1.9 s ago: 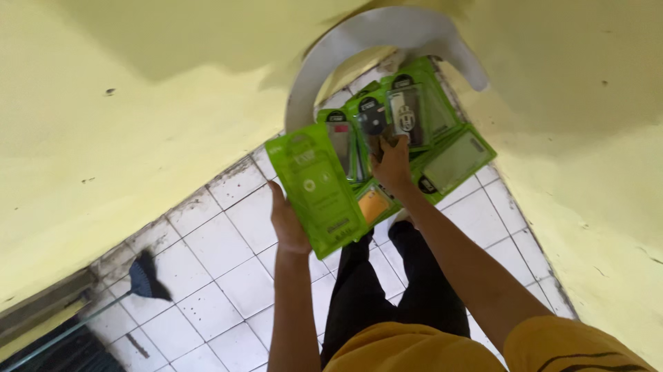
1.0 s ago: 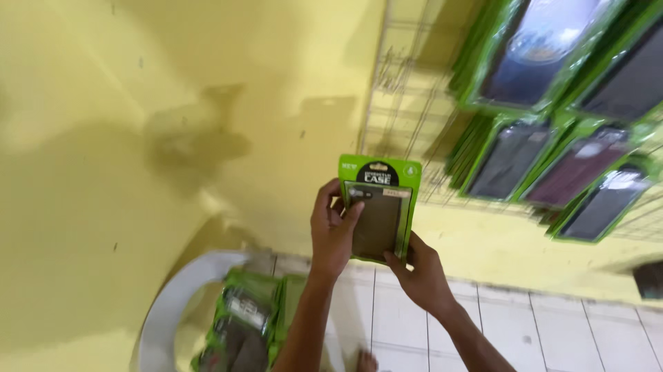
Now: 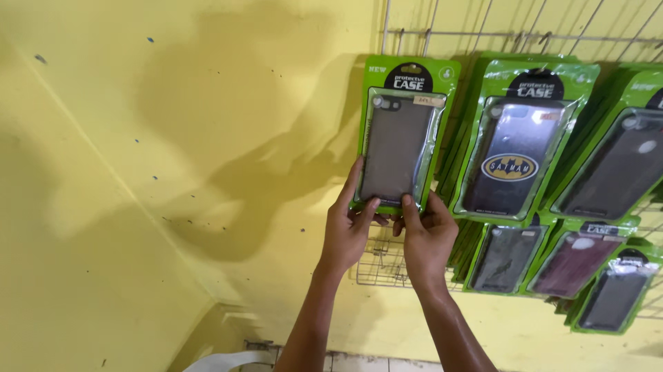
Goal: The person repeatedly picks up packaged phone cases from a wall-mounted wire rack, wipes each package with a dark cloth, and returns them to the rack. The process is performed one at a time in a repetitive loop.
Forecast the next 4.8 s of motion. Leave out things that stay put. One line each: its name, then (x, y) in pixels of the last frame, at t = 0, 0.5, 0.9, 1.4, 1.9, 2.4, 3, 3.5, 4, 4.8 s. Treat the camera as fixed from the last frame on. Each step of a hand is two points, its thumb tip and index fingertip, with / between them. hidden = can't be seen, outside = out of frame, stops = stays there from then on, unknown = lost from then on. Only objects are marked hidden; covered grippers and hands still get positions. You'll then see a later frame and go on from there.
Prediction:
smoky gray phone case in green package: (402, 136) (394, 125) (393, 122) hidden hidden hidden hidden hidden hidden hidden
left hand: (379, 201)/(360, 157) (380, 185)/(360, 147) (367, 207)/(352, 175) outside outside outside outside outside outside outside
right hand: (405, 199)/(405, 189) (403, 183)/(398, 185) (400, 214)/(394, 208) (308, 350)/(307, 357) outside outside outside outside outside outside

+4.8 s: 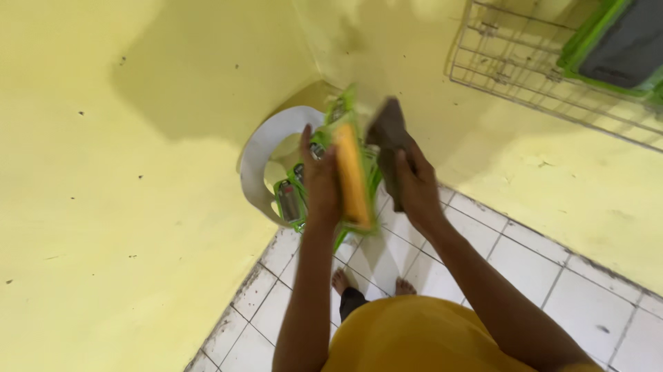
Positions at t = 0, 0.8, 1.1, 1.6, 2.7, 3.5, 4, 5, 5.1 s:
orange phone case in green package: (350, 170) (326, 177) (282, 170) (244, 206) (431, 183) outside outside hidden hidden
dark gray-brown cloth: (390, 145) (299, 158) (275, 210) (319, 217) (294, 182) stops
left hand: (330, 154)/(312, 135) (306, 170)/(312, 157) (259, 176)/(279, 165) (226, 214)/(244, 203) (419, 204)/(436, 182) outside outside (338, 162)/(331, 148) (312, 192)/(306, 180)
right hand: (399, 153)/(398, 134) (312, 179)/(296, 150) (298, 237)/(275, 217) (335, 227)/(332, 221) (427, 217)/(433, 202) outside outside (413, 163)/(409, 166) (384, 179)/(381, 182)

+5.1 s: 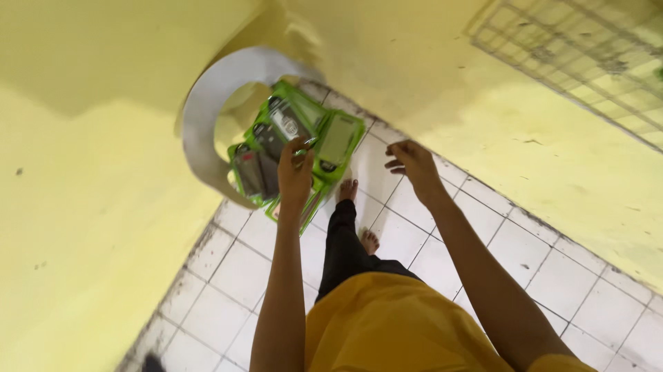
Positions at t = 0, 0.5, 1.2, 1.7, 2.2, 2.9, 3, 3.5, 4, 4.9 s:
pale green phone case in green package: (337, 145) (337, 145) (337, 145) (337, 145) (350, 130) (387, 199) (387, 190) (389, 143) (404, 138) (446, 153)
dark gray-brown cloth: (269, 167) (269, 167) (307, 158) (412, 150) (418, 165) (435, 171) (449, 138) (417, 160) (439, 196) (642, 203)
left hand: (311, 153)/(304, 138) (271, 179)/(253, 163) (327, 198)/(327, 186) (377, 161)/(355, 132) (353, 152)/(335, 126) (370, 204)/(381, 188) (365, 186)/(384, 180) (356, 112)/(386, 108) (378, 106)/(394, 106) (419, 155)/(432, 139)
right hand: (395, 144)/(390, 146) (303, 180)/(301, 179) (333, 166)/(327, 169) (425, 171)/(428, 165) (436, 182)/(435, 169) (384, 187)/(400, 145) (390, 164)/(398, 136) (379, 174)/(384, 142) (426, 193)/(426, 192) (482, 172)/(490, 149)

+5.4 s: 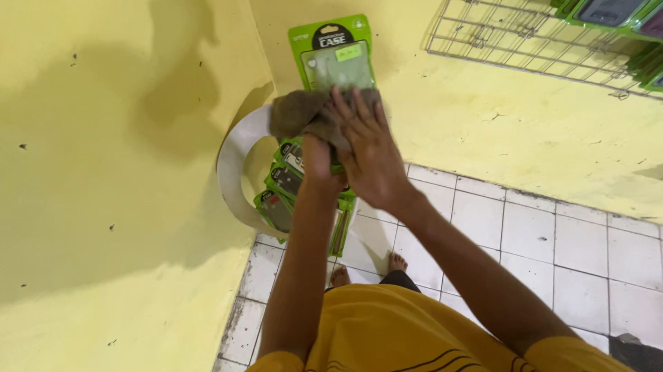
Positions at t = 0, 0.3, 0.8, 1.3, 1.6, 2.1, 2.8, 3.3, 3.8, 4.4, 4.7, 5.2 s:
pale green phone case in green package: (338, 83) (333, 96) (244, 187) (291, 199) (376, 140) outside outside outside outside hidden hidden hidden
dark gray-brown cloth: (319, 117) (320, 134) (310, 198) (291, 170) (291, 170) (291, 170) (291, 170) (291, 170) (291, 170) (291, 170) (246, 211) (260, 186)
left hand: (323, 114)/(341, 98) (310, 111)/(336, 103) (229, 200)/(245, 189) (277, 208)/(286, 205) (362, 139)/(366, 135) outside outside outside outside (261, 193)/(254, 189) (262, 237)/(256, 232) (260, 204)/(258, 203)
right hand: (348, 151)/(334, 108) (344, 169)/(331, 135) (342, 192)/(328, 185) (318, 179)/(318, 177) (391, 163)/(395, 149) outside outside outside outside (327, 137)/(323, 140) (279, 223)/(272, 206) (314, 183)/(311, 177)

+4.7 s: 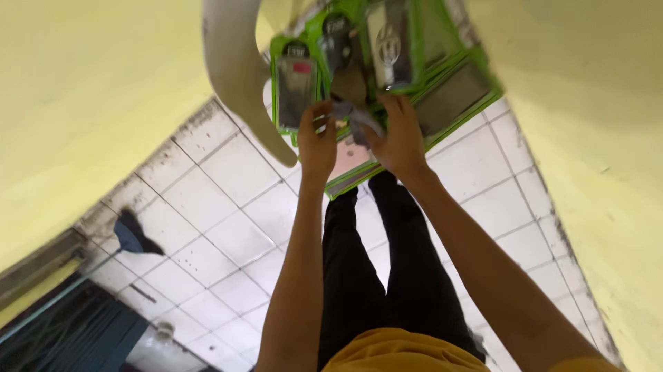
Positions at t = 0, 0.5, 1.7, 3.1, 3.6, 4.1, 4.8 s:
Juventus phone case in green package: (390, 43) (390, 43) (420, 101) outside (568, 267) (507, 168) (351, 177)
dark gray-brown cloth: (355, 106) (425, 115) (598, 209) hidden hidden outside (433, 121)
left hand: (330, 120)/(327, 106) (367, 77)/(363, 68) (412, 139)/(384, 94) (589, 334)/outside (549, 250)/(603, 186) (439, 95)/(601, 58) (275, 123)/(390, 107)
right hand: (367, 130)/(380, 98) (474, 155)/(480, 138) (585, 204)/(587, 155) outside unknown

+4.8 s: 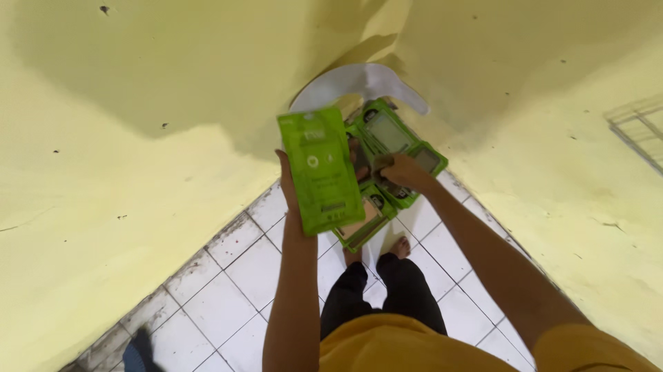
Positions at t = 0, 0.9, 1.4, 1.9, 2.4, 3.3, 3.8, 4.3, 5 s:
Juventus phone case in green package: (320, 170) (467, 190) outside outside hidden outside hidden hidden hidden
dark gray-brown cloth: (375, 168) (330, 170) (330, 170) (330, 170) (330, 170) (330, 170) (330, 170) (334, 160) (337, 176)
left hand: (278, 153)/(331, 136) (462, 182)/(451, 137) outside outside unknown
right hand: (384, 172)/(380, 165) (475, 210)/(483, 186) outside unknown

